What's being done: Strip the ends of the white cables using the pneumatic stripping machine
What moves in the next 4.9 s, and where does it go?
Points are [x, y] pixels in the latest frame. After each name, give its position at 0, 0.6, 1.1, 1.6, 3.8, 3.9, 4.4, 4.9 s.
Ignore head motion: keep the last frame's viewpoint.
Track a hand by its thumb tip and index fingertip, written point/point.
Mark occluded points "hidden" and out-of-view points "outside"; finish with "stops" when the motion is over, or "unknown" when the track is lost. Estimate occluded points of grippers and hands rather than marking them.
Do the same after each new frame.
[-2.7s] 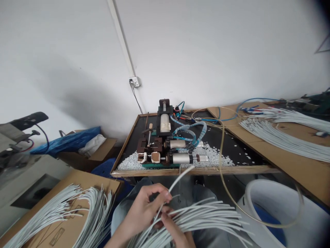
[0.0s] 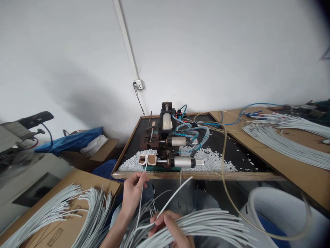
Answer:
single white cable: hidden [163, 202] [143, 184] [145, 183] hidden hidden hidden hidden
left hand: [146, 172]/[147, 180] [160, 194]/[167, 196] [147, 172]/[149, 179] [149, 172]/[149, 183] [145, 174]/[146, 184] [146, 173]/[146, 185] [149, 172]/[150, 182] [149, 172]/[151, 182]

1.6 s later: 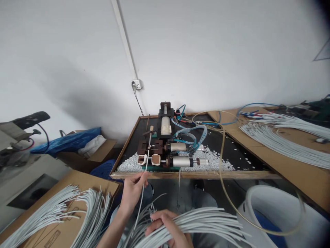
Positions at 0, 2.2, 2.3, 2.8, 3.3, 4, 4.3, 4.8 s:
single white cable: hidden hidden hidden hidden hidden [155, 188] [175, 211] [165, 195]
left hand: [148, 172]/[148, 183] [144, 174]/[145, 183] [145, 173]/[145, 185] [148, 172]/[149, 181] [148, 172]/[150, 182] [154, 186]/[160, 182] [170, 221]/[176, 220] [166, 197]/[166, 206]
right hand: [164, 210]/[152, 218] [162, 211]/[151, 222] [163, 212]/[151, 222] [166, 207]/[155, 217] [168, 208]/[156, 218] [161, 211]/[150, 225] [148, 235]/outside [156, 210]/[150, 225]

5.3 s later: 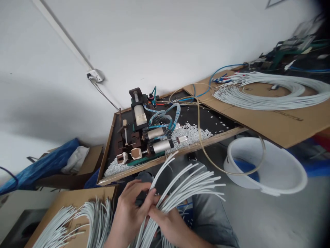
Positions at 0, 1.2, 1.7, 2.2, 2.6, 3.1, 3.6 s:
bundle of white cables: [173, 200] hidden [172, 207] [171, 211] [174, 207] [166, 218] [152, 230]
single white cable: [152, 188] [129, 178] [128, 180] [125, 183] [124, 182] [139, 189] hidden
left hand: [152, 192]/[152, 189] [130, 178]/[135, 182] [129, 176]/[135, 179] [127, 177]/[131, 174] [126, 178]/[128, 174] [135, 190]/[142, 182] [131, 187]/[142, 190]

